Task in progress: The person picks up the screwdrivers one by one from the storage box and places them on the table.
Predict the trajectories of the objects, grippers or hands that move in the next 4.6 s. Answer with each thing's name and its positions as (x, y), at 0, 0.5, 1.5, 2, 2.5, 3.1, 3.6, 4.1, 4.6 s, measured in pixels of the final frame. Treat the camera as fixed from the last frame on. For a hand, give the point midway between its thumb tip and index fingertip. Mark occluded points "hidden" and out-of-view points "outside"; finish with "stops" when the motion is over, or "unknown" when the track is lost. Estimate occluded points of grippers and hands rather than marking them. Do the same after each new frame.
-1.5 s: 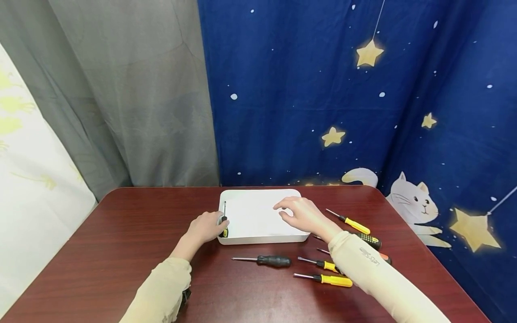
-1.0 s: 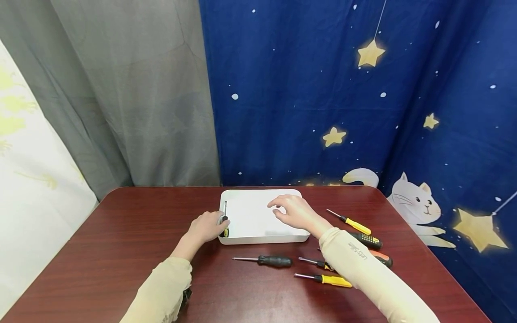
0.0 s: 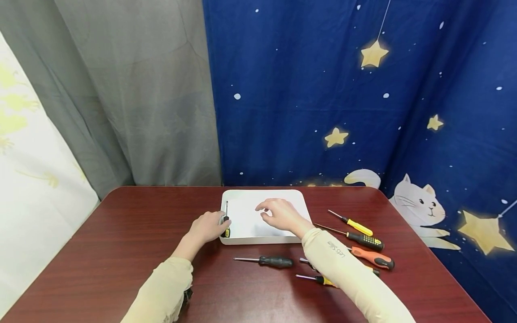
right hand: (254, 212) (243, 218) (230, 227) (222, 229) stops

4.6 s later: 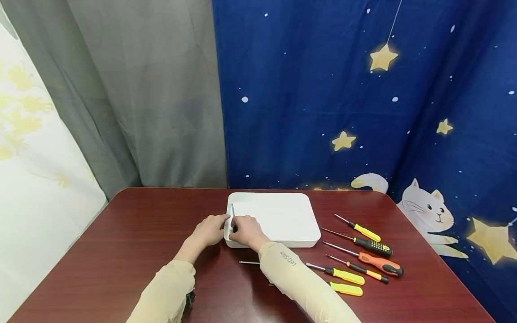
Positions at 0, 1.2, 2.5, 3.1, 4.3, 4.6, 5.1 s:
black and yellow screwdriver: (234, 223) (254, 219) (272, 213) (279, 216) (291, 218) (293, 220) (294, 226)
right hand: (227, 233) (254, 226) (275, 220) (282, 224) (297, 228) (300, 232) (301, 238)

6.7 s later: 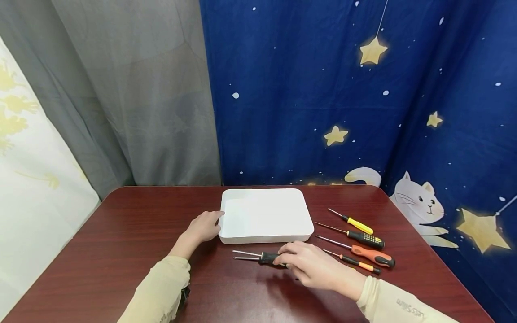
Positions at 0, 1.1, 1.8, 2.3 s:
black and yellow screwdriver: (267, 257) (257, 276) stops
right hand: (278, 266) (267, 284) (262, 286) (261, 286)

